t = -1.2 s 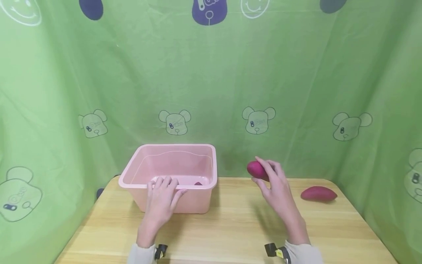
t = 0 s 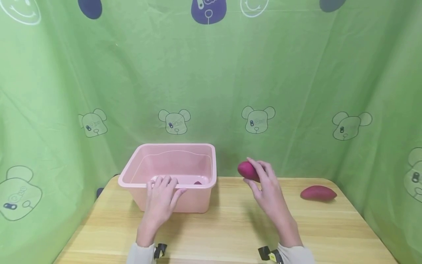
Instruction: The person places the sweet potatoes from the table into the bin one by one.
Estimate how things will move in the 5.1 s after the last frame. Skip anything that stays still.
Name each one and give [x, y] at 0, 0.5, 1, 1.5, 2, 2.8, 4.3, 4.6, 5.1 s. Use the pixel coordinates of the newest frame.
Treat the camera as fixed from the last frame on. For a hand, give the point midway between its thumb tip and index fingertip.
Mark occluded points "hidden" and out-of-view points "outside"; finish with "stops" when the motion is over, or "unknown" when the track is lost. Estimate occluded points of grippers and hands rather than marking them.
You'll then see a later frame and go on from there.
purple sweet potato: [250, 172] [245, 171] [238, 172] [230, 171] [218, 167] [207, 163] [193, 165] [190, 166] [188, 167]
right hand: [256, 169] [254, 168] [248, 170] [240, 169] [231, 165] [221, 163] [206, 164] [203, 164] [201, 165]

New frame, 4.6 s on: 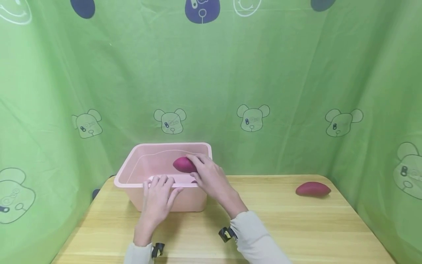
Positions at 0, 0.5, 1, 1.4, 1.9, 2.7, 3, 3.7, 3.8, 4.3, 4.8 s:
purple sweet potato: [186, 165] [185, 166] [184, 168] [184, 177] hidden hidden hidden hidden hidden hidden hidden
right hand: [199, 163] [198, 164] [196, 166] [195, 166] [199, 164] [219, 161] [227, 162] [247, 161] [249, 162] [263, 161] [269, 163]

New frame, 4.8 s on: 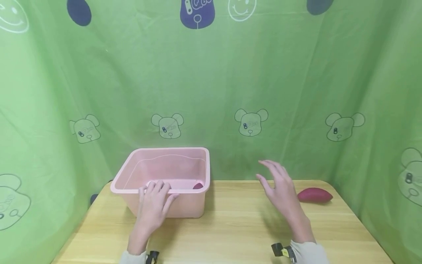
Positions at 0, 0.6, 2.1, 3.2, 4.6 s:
right hand: [267, 168] [276, 169] [292, 172] [308, 177] [313, 185]

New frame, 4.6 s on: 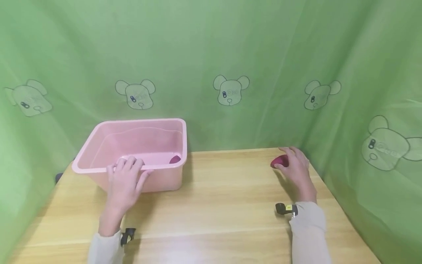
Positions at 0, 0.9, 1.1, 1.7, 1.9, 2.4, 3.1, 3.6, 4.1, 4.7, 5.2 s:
purple sweet potato: [286, 161] [284, 161] [284, 161] [285, 160] [285, 160] [286, 160] [288, 158] [287, 157] [286, 154] [285, 152] [282, 151]
right hand: [288, 156] [285, 159] [286, 160] [290, 160] [291, 159] [291, 159] [295, 156] [296, 154] [293, 150] [292, 148] [289, 146]

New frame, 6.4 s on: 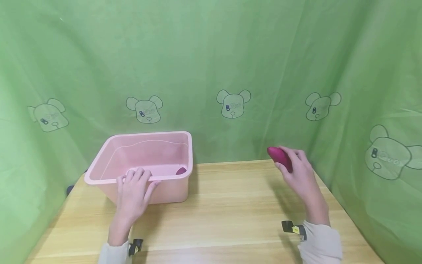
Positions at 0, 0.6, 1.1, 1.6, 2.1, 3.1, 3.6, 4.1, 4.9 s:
purple sweet potato: [281, 158] [277, 158] [273, 157] [269, 157] [265, 157] [258, 158] [254, 159] [251, 158] [235, 160]
right hand: [287, 154] [283, 153] [279, 153] [275, 153] [272, 154] [265, 154] [262, 155] [258, 154] [242, 156]

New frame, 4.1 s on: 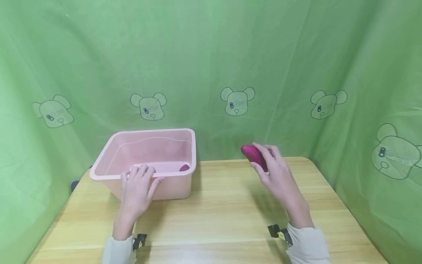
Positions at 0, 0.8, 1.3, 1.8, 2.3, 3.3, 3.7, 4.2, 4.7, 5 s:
purple sweet potato: [255, 156] [239, 158] [226, 156] [215, 152] [201, 150] [181, 148] [175, 149] [170, 151] [167, 154] [167, 157]
right hand: [262, 153] [246, 154] [235, 153] [224, 148] [211, 148] [192, 146] [187, 146] [182, 148] [179, 153] [179, 155]

